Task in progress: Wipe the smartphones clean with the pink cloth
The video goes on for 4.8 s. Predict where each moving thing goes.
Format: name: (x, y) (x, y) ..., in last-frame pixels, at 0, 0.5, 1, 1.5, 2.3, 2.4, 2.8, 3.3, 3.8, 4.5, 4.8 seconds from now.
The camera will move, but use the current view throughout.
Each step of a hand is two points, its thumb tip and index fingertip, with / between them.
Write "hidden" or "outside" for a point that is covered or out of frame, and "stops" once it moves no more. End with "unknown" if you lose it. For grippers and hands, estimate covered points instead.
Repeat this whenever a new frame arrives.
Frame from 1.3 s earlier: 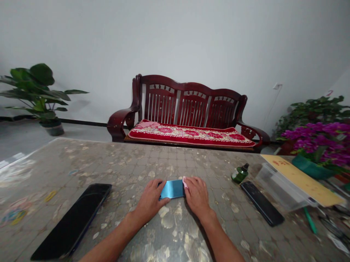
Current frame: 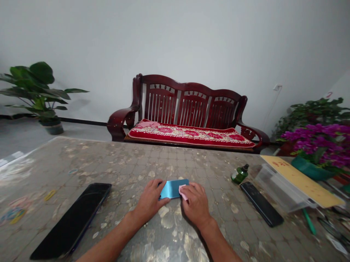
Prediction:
pink cloth: (183, 192) (179, 195) (186, 192) (191, 189) (183, 195) (182, 195) (187, 188) (185, 185) (186, 184) (182, 186) (180, 186)
right hand: (185, 196)/(178, 191) (182, 199)/(173, 193) (189, 196)/(181, 192) (194, 192)/(188, 188) (186, 201)/(180, 196) (184, 200)/(178, 196) (188, 191)/(184, 186) (186, 188)/(182, 182) (187, 187)/(183, 183) (182, 190)/(178, 183) (181, 191)/(176, 184)

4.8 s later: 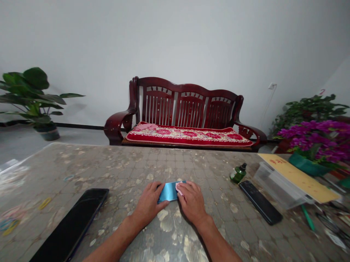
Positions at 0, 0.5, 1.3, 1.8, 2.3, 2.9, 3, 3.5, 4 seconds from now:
right hand: (180, 193)/(175, 187) (180, 195)/(176, 190) (182, 194)/(178, 191) (181, 197)/(177, 194) (184, 196)/(179, 192) (184, 195)/(180, 191) (185, 193)/(181, 190) (186, 192)/(181, 189) (185, 188)/(180, 187)

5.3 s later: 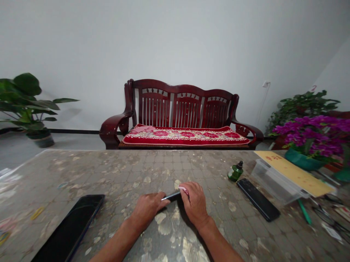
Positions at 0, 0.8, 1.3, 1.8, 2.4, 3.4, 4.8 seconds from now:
pink cloth: (184, 190) (182, 189) (174, 194) (175, 195) (189, 184) (194, 187) (186, 196)
right hand: (182, 189)/(179, 187) (183, 190)/(179, 185) (177, 199)/(170, 188) (178, 200)/(170, 189) (190, 186)/(185, 180) (192, 186)/(187, 187) (193, 194)/(187, 192)

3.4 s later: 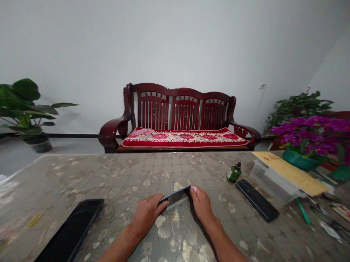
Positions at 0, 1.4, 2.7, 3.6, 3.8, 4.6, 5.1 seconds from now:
blue smartphone: (176, 196) (173, 197) (176, 204) (176, 203) (175, 203) stops
pink cloth: (194, 189) (185, 198) (185, 198) (182, 202) (181, 203) (179, 197) (178, 194)
left hand: (165, 201)/(161, 206) (164, 200)/(162, 204) (166, 212)/(170, 192) (165, 203)/(169, 192) (165, 201)/(168, 192) (167, 208)/(169, 199) (170, 225)/(172, 205)
right hand: (191, 188)/(186, 189) (192, 196)/(186, 194) (190, 193)/(187, 198) (188, 197)/(187, 203) (187, 198)/(186, 204) (182, 200)/(177, 197) (180, 199)/(175, 193)

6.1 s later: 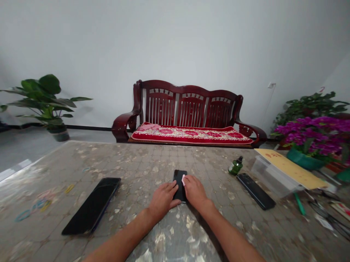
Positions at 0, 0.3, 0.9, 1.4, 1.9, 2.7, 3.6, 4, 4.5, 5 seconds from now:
pink cloth: (184, 180) (184, 175) (180, 171) (182, 172) (180, 177) (177, 177) (176, 177) (177, 174) (181, 174) (184, 172)
left hand: (179, 203)/(179, 188) (180, 201)/(179, 187) (181, 201)/(180, 187) (180, 201)/(179, 187) (181, 202)/(180, 188) (179, 203)/(179, 197) stops
right hand: (186, 182)/(182, 180) (185, 177)/(182, 174) (182, 173)/(179, 175) (184, 173)/(180, 174) (182, 178)/(178, 181) (180, 179)/(176, 181) (179, 180)/(175, 182) (180, 176)/(176, 177) (185, 176)/(180, 178) (188, 175)/(181, 175)

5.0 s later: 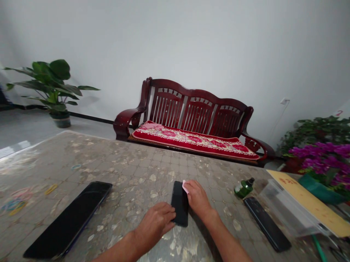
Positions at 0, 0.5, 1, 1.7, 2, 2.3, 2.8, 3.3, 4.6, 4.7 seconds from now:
pink cloth: (185, 186) (185, 187) (185, 188) (182, 197) (180, 186) (179, 193) (178, 194) (182, 189) (179, 192) (183, 189)
right hand: (188, 190)/(182, 188) (190, 190)/(182, 190) (188, 191)/(182, 193) (186, 198)/(180, 200) (183, 188)/(177, 190) (183, 195)/(177, 196) (183, 195)/(176, 197) (186, 191)/(180, 192) (185, 195)/(176, 194) (187, 193)/(179, 191)

